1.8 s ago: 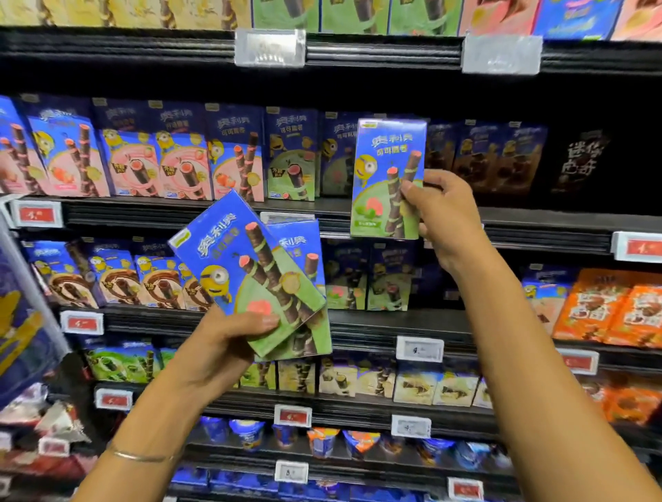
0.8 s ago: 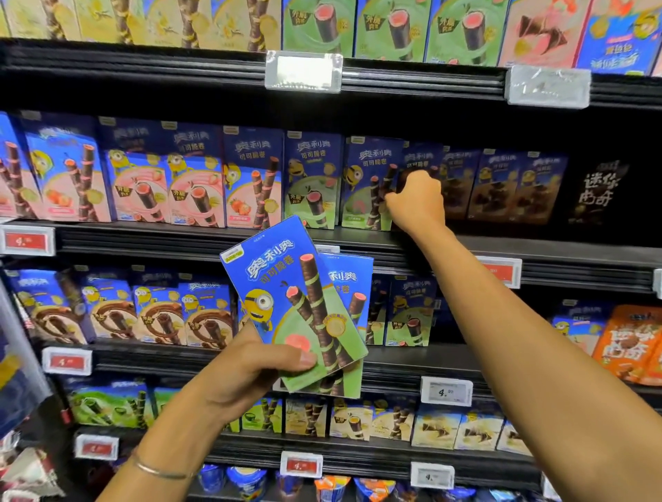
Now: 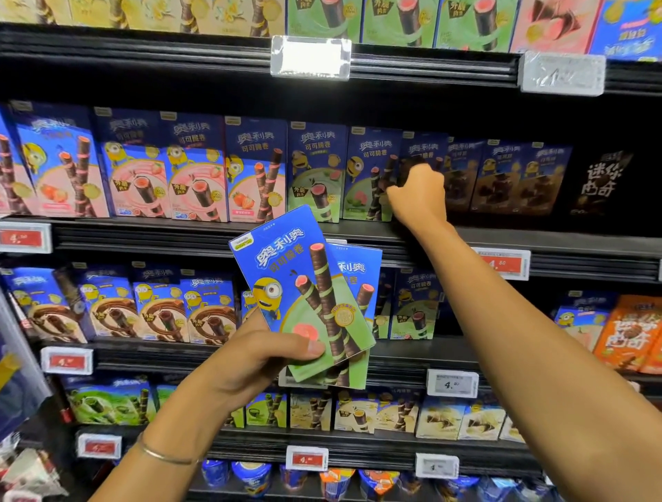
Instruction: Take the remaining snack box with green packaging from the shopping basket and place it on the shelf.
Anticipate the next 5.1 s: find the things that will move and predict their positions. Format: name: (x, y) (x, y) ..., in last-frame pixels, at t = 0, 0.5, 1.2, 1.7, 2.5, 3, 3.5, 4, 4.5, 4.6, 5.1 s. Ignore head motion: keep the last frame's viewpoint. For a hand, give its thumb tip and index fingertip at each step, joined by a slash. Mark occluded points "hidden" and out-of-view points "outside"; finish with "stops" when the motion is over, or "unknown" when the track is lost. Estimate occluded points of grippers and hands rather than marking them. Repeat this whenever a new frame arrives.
green and blue wafer stick box: (302, 293) (346, 257) (456, 168) (427, 178) (434, 152) stops
green and blue wafer stick box: (354, 305) (340, 354) (316, 279) (296, 271) (368, 199) (395, 177) (381, 177) (372, 175) (385, 182) stops
left hand: (321, 358)/(331, 309) (362, 310)/(368, 280) (310, 253)/(323, 259) (290, 247)/(304, 248) (353, 195)/(356, 193) (342, 168)/(335, 126) (316, 172)/(333, 121) (327, 164)/(329, 128) (356, 192)/(341, 166) unknown
right hand: (394, 187)/(405, 186) (362, 239)/(362, 225) (477, 165)/(487, 170) (450, 187)/(456, 187) (390, 185)/(392, 172) (405, 167)/(428, 158) (395, 172)/(412, 175) (390, 174)/(405, 176) (407, 175)/(421, 178) unknown

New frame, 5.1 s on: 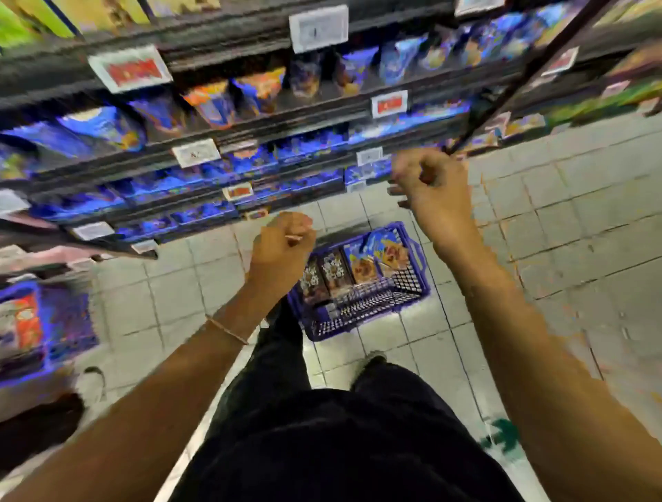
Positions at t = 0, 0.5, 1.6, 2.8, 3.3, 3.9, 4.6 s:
left hand: (300, 239)/(304, 231) (331, 330)/(325, 325) (336, 326)/(332, 305) unknown
right hand: (403, 177)/(393, 180) (380, 318)/(381, 323) (350, 291)/(347, 297) outside unknown

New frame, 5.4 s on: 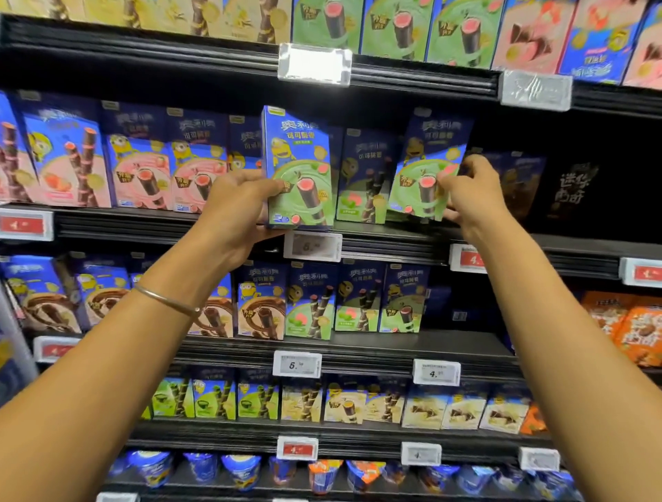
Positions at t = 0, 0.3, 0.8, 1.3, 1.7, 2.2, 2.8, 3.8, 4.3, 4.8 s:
green swirl wafer roll box: (429, 166) (420, 182) (415, 180) (413, 161) (413, 161) (413, 161) (413, 161) (419, 179) (417, 180) hidden
green swirl wafer roll box: (298, 169) (303, 165) (320, 172) (342, 172) (358, 177) (361, 178) (367, 178) (367, 178) (367, 178) hidden
left hand: (282, 186)/(280, 184) (287, 182)/(286, 178) (302, 186)/(302, 181) (320, 189)/(324, 183) (337, 192)/(341, 182) (333, 158)/(313, 121) (359, 169)/(343, 120) (362, 168)/(341, 116) (352, 158)/(322, 121) (411, 387)/(403, 362)
right hand: (441, 178)/(447, 162) (438, 191)/(442, 182) (433, 188)/(447, 177) (422, 168)/(428, 165) (364, 182)/(380, 168) (367, 182)/(388, 166) (392, 173)/(435, 160) (407, 185)/(426, 186) (432, 182)/(453, 176) (507, 341)/(504, 331)

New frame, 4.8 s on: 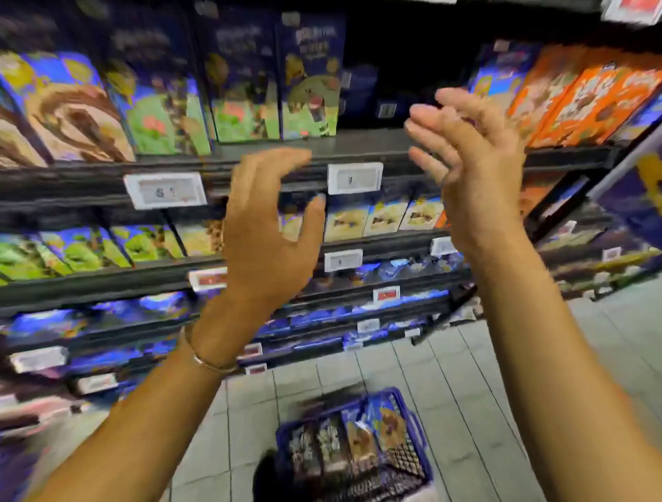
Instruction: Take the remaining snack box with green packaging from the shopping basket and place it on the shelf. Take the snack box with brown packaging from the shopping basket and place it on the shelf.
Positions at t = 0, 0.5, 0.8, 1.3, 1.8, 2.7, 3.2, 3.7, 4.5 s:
brown mini cookie box: (331, 443) (331, 443) (331, 443) (329, 444) (329, 446) (330, 440) (350, 448) (352, 423) (328, 410)
stack of brown mini cookie boxes: hidden (344, 489) (344, 489) (337, 487) (337, 487) (337, 483) (342, 487) (366, 479) (350, 453)
left hand: (314, 195)/(302, 164) (328, 463)/(337, 468) (327, 463)/(330, 473) (323, 436)/(316, 433) (331, 443)/(322, 437) (331, 443)/(322, 433) (328, 414)/(316, 413) (359, 441)/(366, 436) (331, 427)/(340, 426)
right hand: (443, 110)/(441, 99) (406, 447)/(400, 446) (369, 471)/(370, 475) (334, 481)/(334, 482) (330, 461)/(324, 467) (337, 464)/(335, 464) (362, 486)/(346, 474) (367, 461)/(358, 443) (357, 433)/(349, 429)

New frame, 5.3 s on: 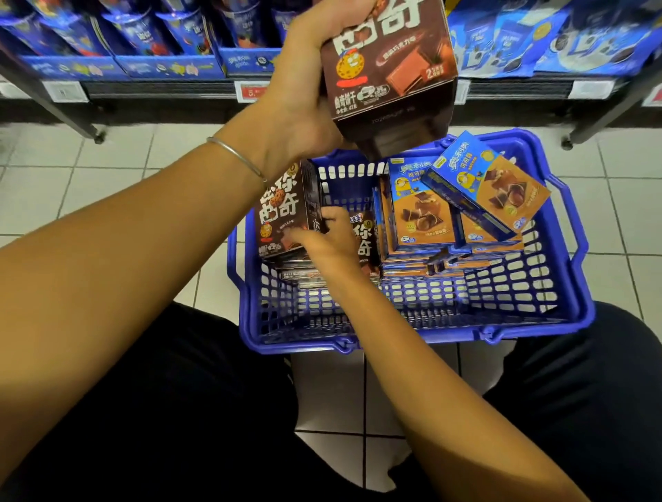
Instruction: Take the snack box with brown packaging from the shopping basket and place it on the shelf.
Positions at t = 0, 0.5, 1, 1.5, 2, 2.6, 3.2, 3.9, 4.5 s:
stack of brown mini cookie boxes: (401, 132) outside hidden hidden hidden hidden hidden hidden hidden
brown mini cookie box: (283, 207) (329, 132) hidden hidden hidden hidden hidden hidden hidden
right hand: (282, 229)/(316, 212) (345, 154)/(353, 148) unknown

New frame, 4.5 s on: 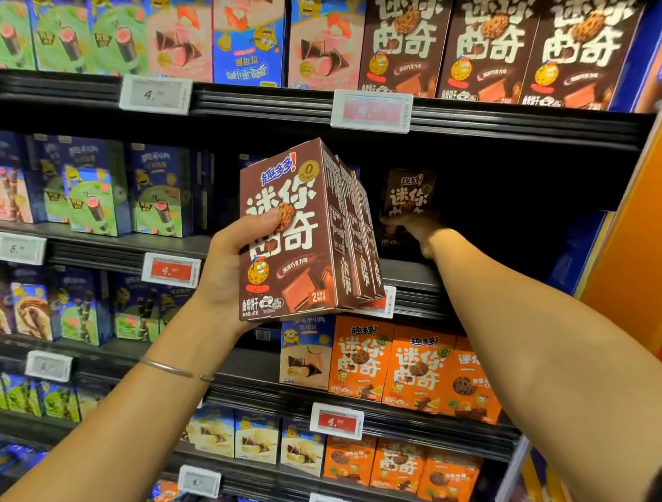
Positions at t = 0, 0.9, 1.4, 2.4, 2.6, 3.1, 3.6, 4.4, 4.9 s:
brown mini cookie box: (287, 232) (298, 234) (310, 237) (272, 428) (270, 440) (317, 420) (432, 233) (414, 218) (407, 212)
stack of brown mini cookie boxes: (361, 234) (364, 240) (370, 249) (201, 434) (202, 451) (246, 425) (281, 334) (279, 308) (293, 305)
brown mini cookie box: (408, 205) (406, 204) (403, 212) (385, 227) (385, 227) (385, 227) (385, 227) hidden hidden
left hand: (286, 229)/(316, 216) (296, 230)/(320, 219) (304, 228)/(327, 223) (198, 384)/(264, 373) (206, 393)/(251, 382) (246, 369)/(264, 360) (256, 291)/(277, 293) (254, 266)/(287, 277) (273, 257)/(305, 272)
right hand: (378, 219)/(404, 212) (381, 215)/(419, 209) (408, 198)/(421, 205) (282, 430)/(279, 392) (279, 436)/(274, 412) (336, 412)/(338, 416) (446, 231)/(439, 236) (420, 230)/(434, 221) (425, 229)/(430, 235)

